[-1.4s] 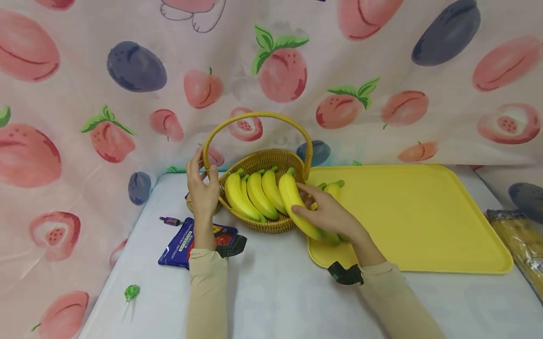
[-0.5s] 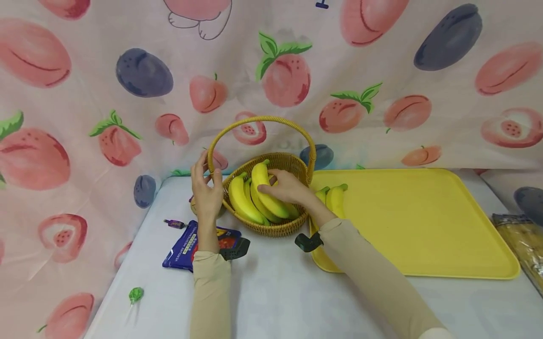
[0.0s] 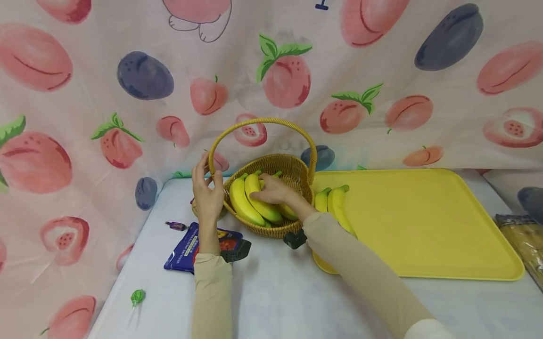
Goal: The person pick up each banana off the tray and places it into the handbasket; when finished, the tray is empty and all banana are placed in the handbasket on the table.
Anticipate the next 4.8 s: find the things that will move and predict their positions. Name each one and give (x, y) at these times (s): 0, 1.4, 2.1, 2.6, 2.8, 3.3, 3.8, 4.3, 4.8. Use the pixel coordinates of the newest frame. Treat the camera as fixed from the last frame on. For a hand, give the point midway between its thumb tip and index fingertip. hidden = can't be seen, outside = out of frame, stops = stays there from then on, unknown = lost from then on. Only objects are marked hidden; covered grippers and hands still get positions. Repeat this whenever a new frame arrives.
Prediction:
yellow banana: (338, 209) (338, 209) (338, 209) (336, 216) (337, 217) (338, 218) (332, 216) (321, 215) (309, 214)
right hand: (258, 186) (308, 200) (339, 205) (340, 210) (339, 213) (342, 212) (337, 214) (328, 218) (315, 217)

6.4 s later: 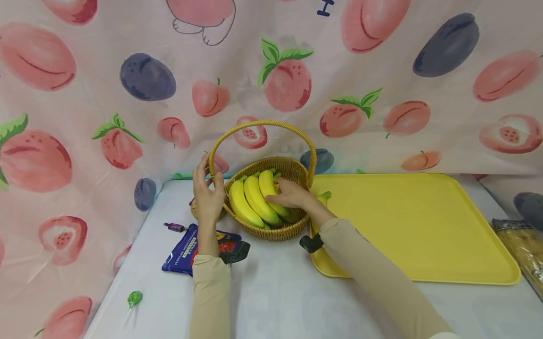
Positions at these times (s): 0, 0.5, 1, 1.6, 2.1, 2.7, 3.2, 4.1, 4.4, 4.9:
yellow banana: (316, 225) (316, 225) (316, 225) (316, 225) (324, 225) (324, 225) (325, 227) (319, 224) (313, 218) (296, 197)
right hand: (272, 189) (279, 187) (295, 197) (321, 209) (324, 214) (324, 217) (327, 218) (323, 221) (317, 214) (301, 195)

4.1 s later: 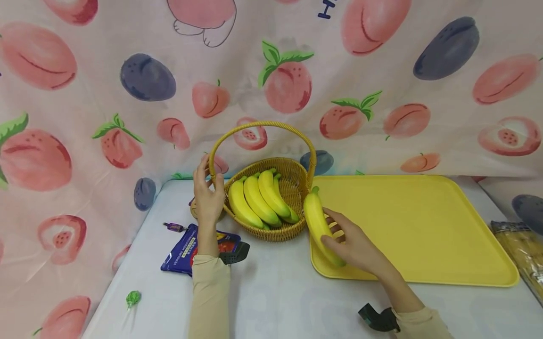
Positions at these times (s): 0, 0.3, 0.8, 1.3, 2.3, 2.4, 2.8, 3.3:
yellow banana: (318, 227) (312, 221) (296, 200) (287, 188) stops
right hand: (322, 222) (316, 216) (300, 196) (291, 185) stops

